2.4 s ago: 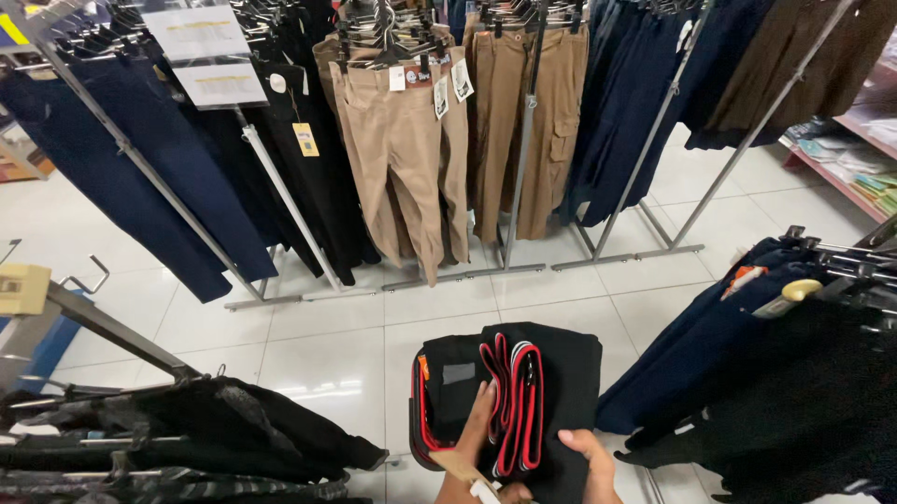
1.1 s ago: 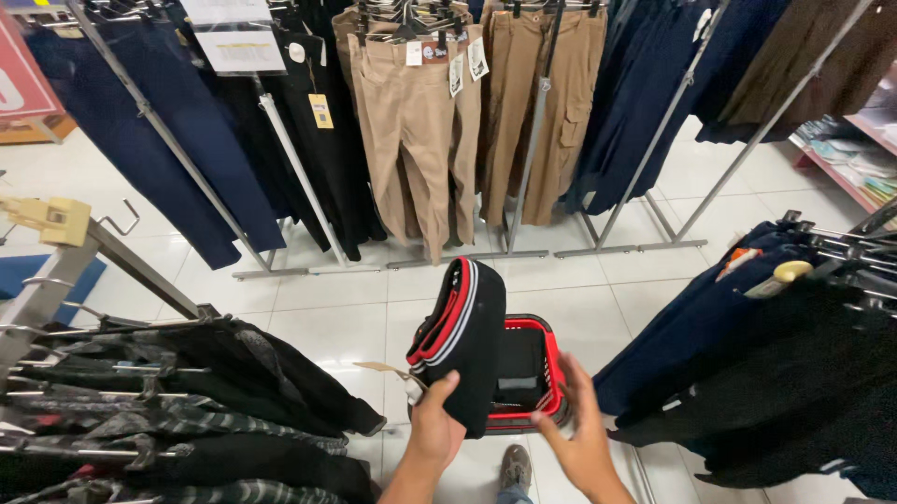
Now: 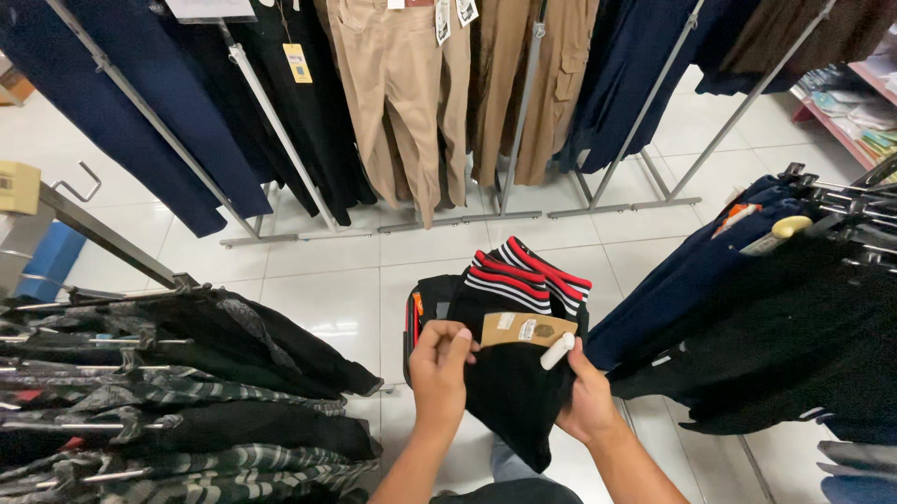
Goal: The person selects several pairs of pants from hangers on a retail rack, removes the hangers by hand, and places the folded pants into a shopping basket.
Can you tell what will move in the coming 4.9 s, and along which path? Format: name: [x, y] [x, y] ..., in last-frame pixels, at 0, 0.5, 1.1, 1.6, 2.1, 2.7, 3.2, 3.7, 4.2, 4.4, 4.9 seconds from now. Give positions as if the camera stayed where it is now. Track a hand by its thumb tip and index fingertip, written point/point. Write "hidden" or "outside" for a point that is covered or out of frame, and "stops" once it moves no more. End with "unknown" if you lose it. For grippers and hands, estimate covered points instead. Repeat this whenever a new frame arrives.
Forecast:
black children's pants with red-and-white striped trim: [516, 350] [515, 342] [500, 342] [482, 324] [487, 341] [526, 317] [549, 326] [543, 345] [545, 346] [539, 345] [534, 339]
left hand: [470, 343]/[471, 344] [501, 366]/[486, 312] [486, 339]/[481, 325] [298, 313]/[321, 295] [317, 337]/[324, 330] [511, 394]/[501, 350] [548, 370]/[530, 354] [548, 388]/[532, 392] [546, 385]/[532, 384] [547, 382]/[526, 365] [523, 368]/[528, 341]
right hand: [576, 346]/[532, 337] [548, 358]/[512, 343] [532, 349]/[524, 332] [694, 292]/[658, 281] [683, 299]/[647, 287] [592, 287]/[551, 290] [580, 376]/[556, 316] [558, 341]/[577, 319] [574, 349]/[569, 316] [571, 342]/[563, 313] [592, 344]/[559, 307]

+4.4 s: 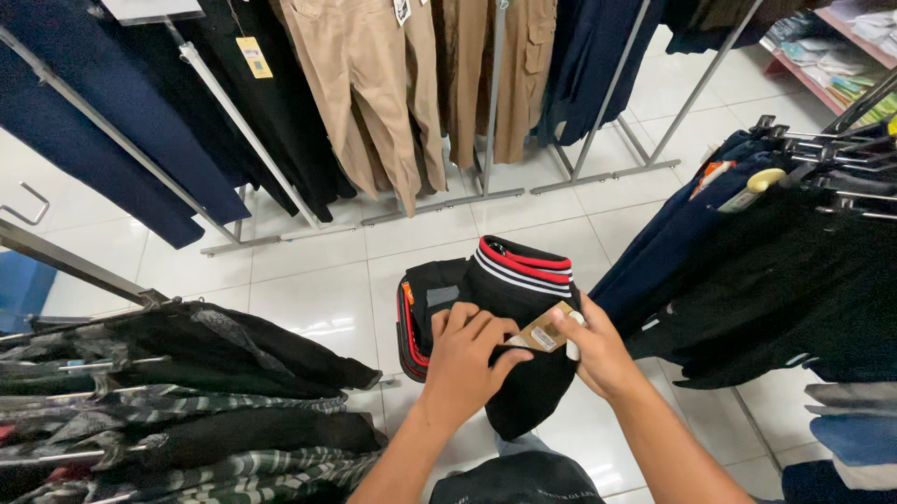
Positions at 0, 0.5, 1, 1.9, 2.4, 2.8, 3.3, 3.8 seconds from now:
black children's pants with red-and-white striped trim: [524, 325] [519, 319] [524, 316] [473, 343] [495, 329] [496, 382] [489, 355] [476, 320]
left hand: [535, 361]/[513, 347] [510, 350]/[513, 323] [527, 347]/[504, 311] [389, 311]/[386, 309] [403, 311]/[401, 284] [410, 378]/[410, 380] [432, 371]/[428, 371] [425, 336]/[425, 331]
right hand: [556, 319]/[547, 291] [576, 319]/[542, 284] [556, 315]/[525, 302] [588, 304]/[596, 303] [586, 286]/[581, 279] [578, 362]/[569, 362] [557, 342]/[549, 341] [529, 310]/[522, 305]

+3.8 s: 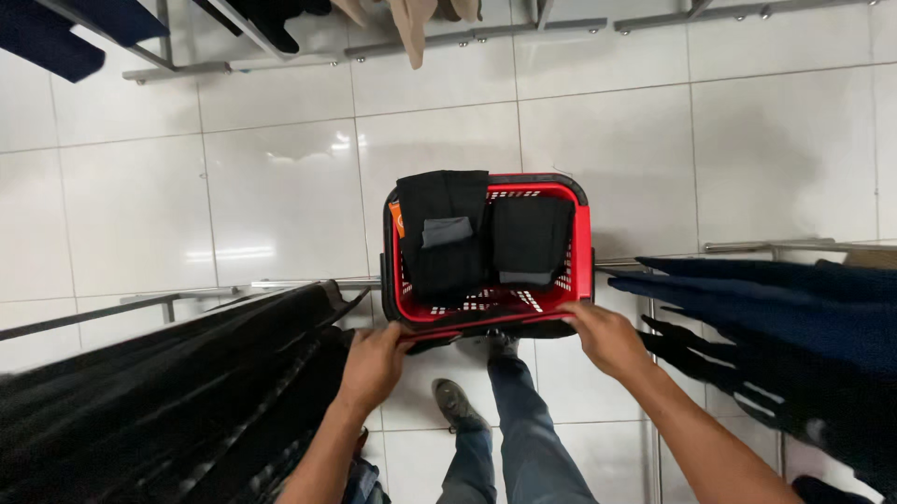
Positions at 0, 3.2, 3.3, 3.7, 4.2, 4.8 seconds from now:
black children's pants with red-and-white striped trim: [488, 332] hidden hidden hidden hidden [504, 320]

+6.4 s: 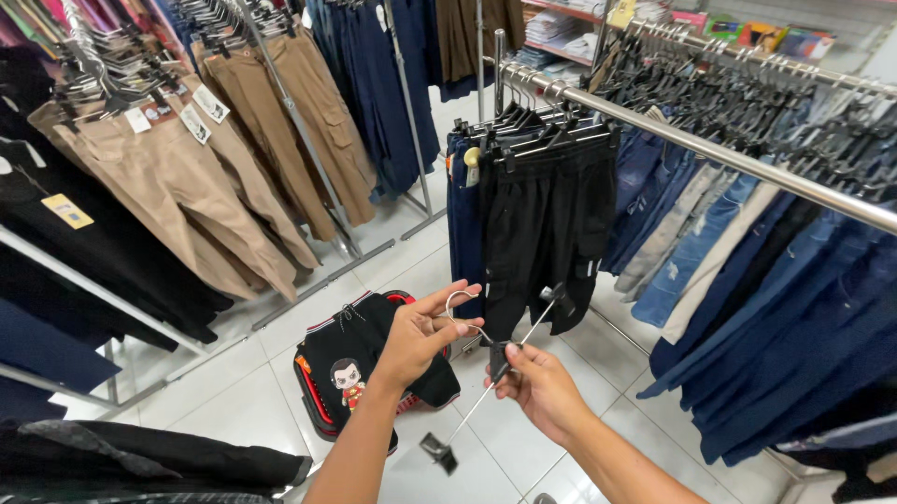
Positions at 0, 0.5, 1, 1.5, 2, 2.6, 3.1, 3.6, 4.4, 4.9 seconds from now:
black and metal clip hanger: [500, 361] [467, 335] [463, 343] [487, 341] [501, 353] [508, 351] [505, 357] [474, 371] [407, 397] [391, 418]
left hand: [467, 337]/[467, 291] [477, 342]/[486, 334] [479, 342]/[487, 340] [502, 336]/[505, 331] [512, 362]/[497, 345] [416, 358]/[430, 353] [428, 369]/[441, 364] [457, 380]/[464, 374] [402, 426]/[407, 419] [397, 460]/[385, 454]
right hand: [508, 354]/[496, 372] [550, 313]/[537, 278] [541, 290]/[515, 287] [517, 338]/[495, 333] [518, 372]/[514, 339] [512, 362]/[514, 359] [505, 368]/[512, 368] [489, 380]/[503, 380] [424, 410]/[423, 386] [372, 437]/[371, 428]

